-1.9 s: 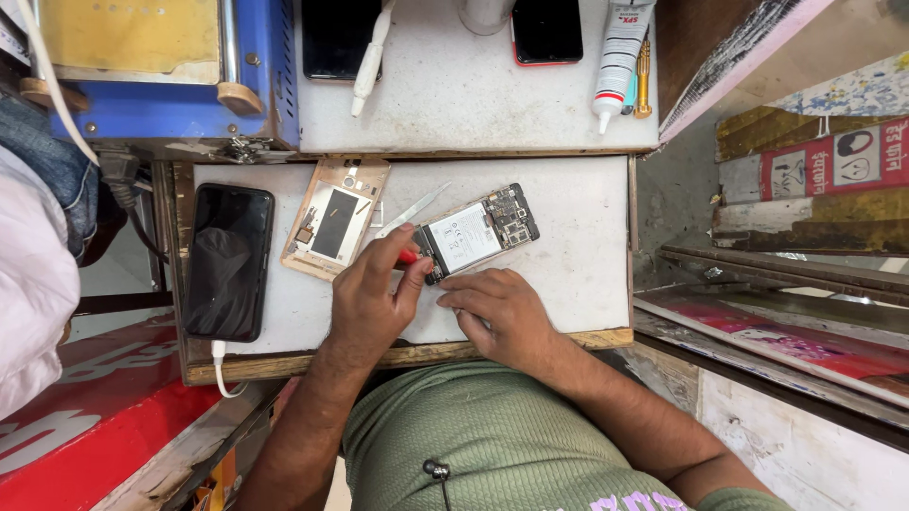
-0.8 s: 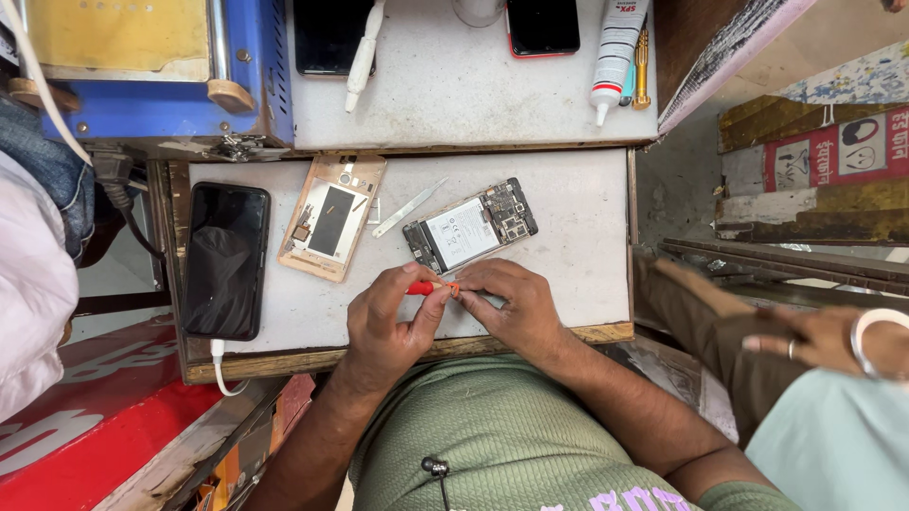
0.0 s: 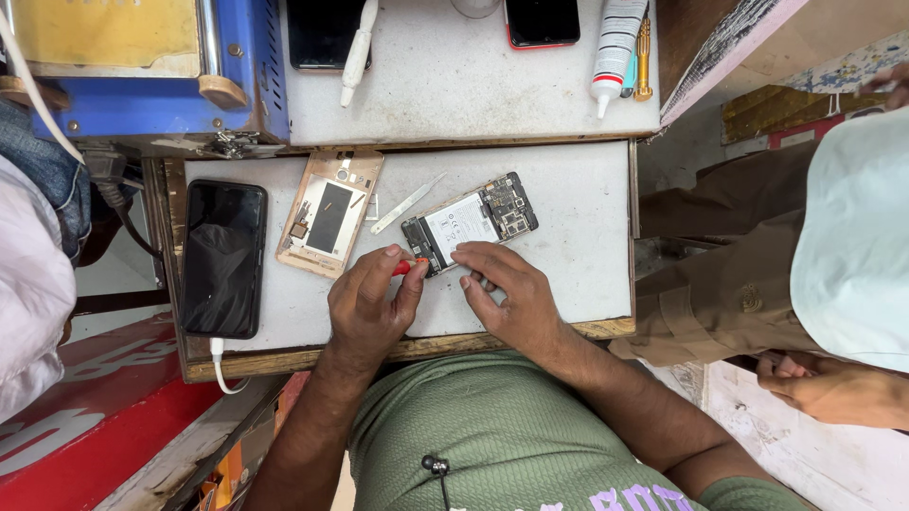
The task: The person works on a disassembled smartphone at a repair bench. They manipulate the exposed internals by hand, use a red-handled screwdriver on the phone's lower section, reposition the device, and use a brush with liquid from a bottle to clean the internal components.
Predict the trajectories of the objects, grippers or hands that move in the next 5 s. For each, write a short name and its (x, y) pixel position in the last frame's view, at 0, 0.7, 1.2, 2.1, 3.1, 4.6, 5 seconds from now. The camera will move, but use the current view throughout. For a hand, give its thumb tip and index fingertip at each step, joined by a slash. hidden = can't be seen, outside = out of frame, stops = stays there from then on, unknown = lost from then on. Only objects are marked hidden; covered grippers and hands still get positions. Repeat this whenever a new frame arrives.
red-handled screwdriver: (403, 267) (431, 260) hidden hidden hidden (481, 307) (432, 287)
left hand: (424, 266)/(395, 246) (428, 262)/(439, 232) (433, 268)/(460, 232) (432, 267)/(445, 243) (429, 273)/(453, 243) (471, 323)/(480, 287) (444, 295)/(436, 268)
right hand: (464, 281)/(456, 256) (467, 279)/(458, 256) (469, 279)/(458, 261) (465, 295)/(456, 281) (482, 304)/(475, 278) (480, 268)/(468, 199) (472, 263)/(465, 202)

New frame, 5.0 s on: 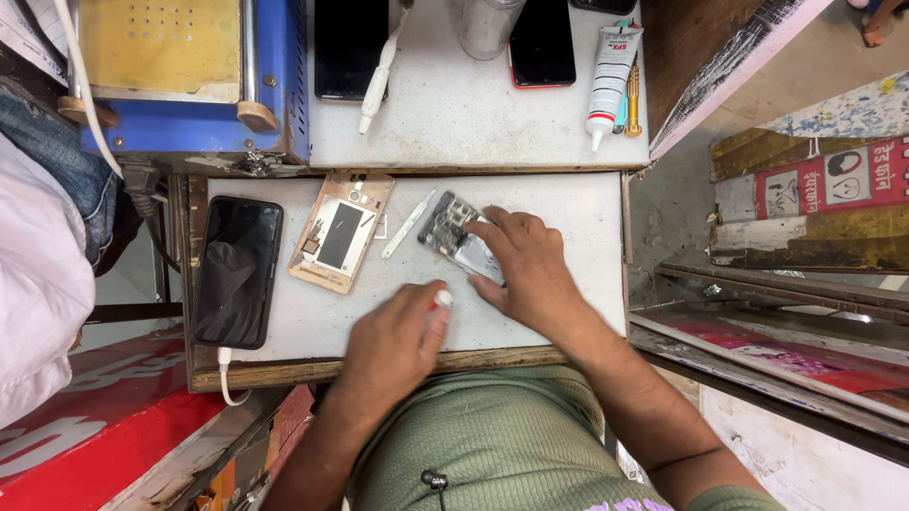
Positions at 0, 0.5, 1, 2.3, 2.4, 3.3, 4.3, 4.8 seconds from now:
disassembled smartphone with exposed board: (473, 244) (484, 253) stops
red-handled screwdriver: (436, 302) (370, 307) (321, 315) (321, 315) (321, 315) (335, 301) (323, 305) (323, 305)
metal tweezers: (408, 226) (408, 226) (408, 226) (408, 226) (408, 226) (408, 226) (397, 289) (420, 288)
left hand: (447, 311)/(439, 285) (377, 318)/(372, 288) (430, 300)/(436, 270) (442, 288)/(431, 220) (439, 289)/(428, 223) (346, 310)/(330, 283) (410, 284)/(405, 277) (439, 273)/(435, 268)
right hand: (473, 282)/(469, 224) (487, 289)/(473, 241) (461, 291)/(435, 239) (462, 281)/(447, 215) (462, 281)/(445, 216) (481, 256)/(470, 230) (480, 257)/(471, 239) (473, 265)/(468, 248)

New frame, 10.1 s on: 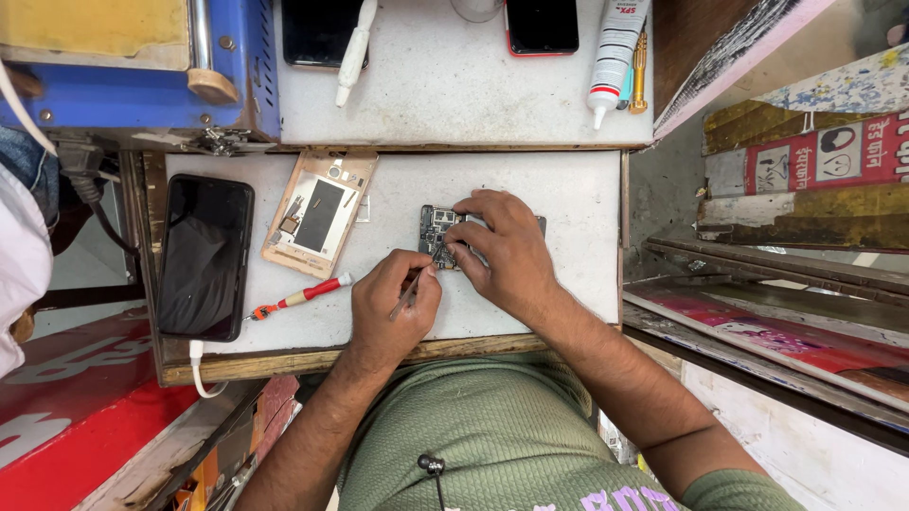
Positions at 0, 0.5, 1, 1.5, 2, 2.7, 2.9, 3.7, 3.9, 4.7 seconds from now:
metal tweezers: (408, 291) (409, 291) (406, 289) (387, 258) stops
white toothbrush: (361, 33) (361, 33) (361, 33) (361, 33) (361, 33) (360, 42) (370, 51) (412, 9) (418, 13) (402, 71)
clear spray bottle: (477, 9) (477, 9) (477, 9) (477, 9) (477, 9) (477, 9) outside outside stops
left hand: (428, 269)/(426, 260) (429, 269)/(427, 262) (427, 266)/(423, 253) (374, 270)/(389, 246) (334, 277)/(319, 262) (360, 73)/(343, 37) (341, 129)/(340, 90) (394, 67)/(425, 63) (400, 77)/(430, 69) (393, 152)/(413, 139)
right hand: (452, 250)/(453, 238) (475, 231)/(477, 226) (667, 181)/(666, 176) (640, 183)/(638, 171) (625, 151)/(628, 135) outside outside (405, 16)/outside (410, 20)/outside (404, 23)/outside

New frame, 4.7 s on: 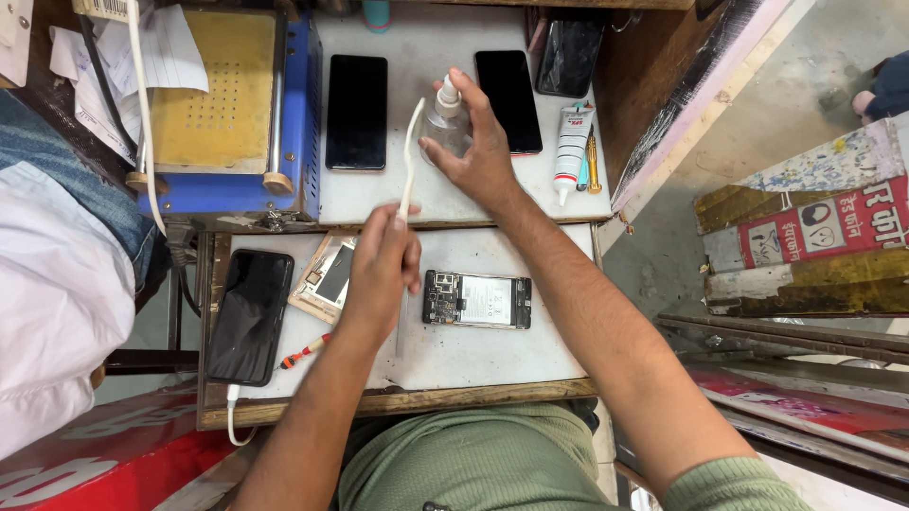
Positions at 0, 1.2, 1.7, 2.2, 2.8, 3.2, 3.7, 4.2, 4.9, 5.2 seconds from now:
white toothbrush: (409, 170) (437, 324) (439, 335) (435, 329) (435, 327) (434, 334) (428, 343) (430, 320) (429, 326) (422, 349)
left hand: (401, 225)/(417, 217) (430, 379)/(436, 330) (438, 392)/(442, 329) (428, 386)/(435, 330) (430, 378)/(436, 325) (429, 386)/(430, 334) (428, 392)/(429, 338) (427, 368)/(428, 322) (422, 382)/(425, 329) (420, 403)/(423, 346)
right hand: (410, 140)/(447, 56) (474, 330)/(464, 297) (471, 331)/(468, 294) stops

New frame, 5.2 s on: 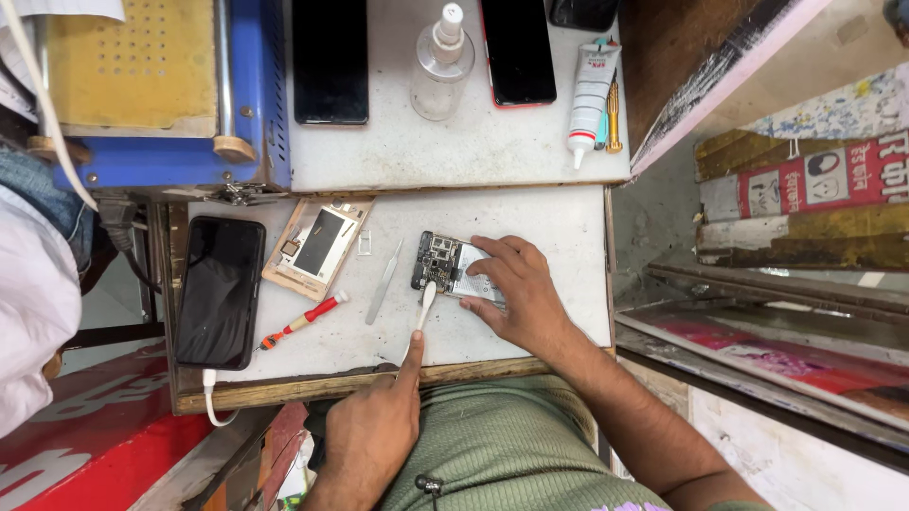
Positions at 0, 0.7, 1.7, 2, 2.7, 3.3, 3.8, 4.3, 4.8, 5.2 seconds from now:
white toothbrush: (418, 329) (432, 322) (431, 297) (421, 316) (422, 323) (426, 305) (424, 325) (426, 322) (435, 296) (433, 288)
left hand: (417, 385)/(418, 326) (427, 376)/(428, 320) (421, 355)/(427, 302) (418, 371)/(419, 314) (421, 378)/(420, 319) (424, 362)/(423, 309) (425, 375)/(423, 319) (423, 377)/(423, 320) (432, 349)/(432, 296) (432, 336)/(432, 287)

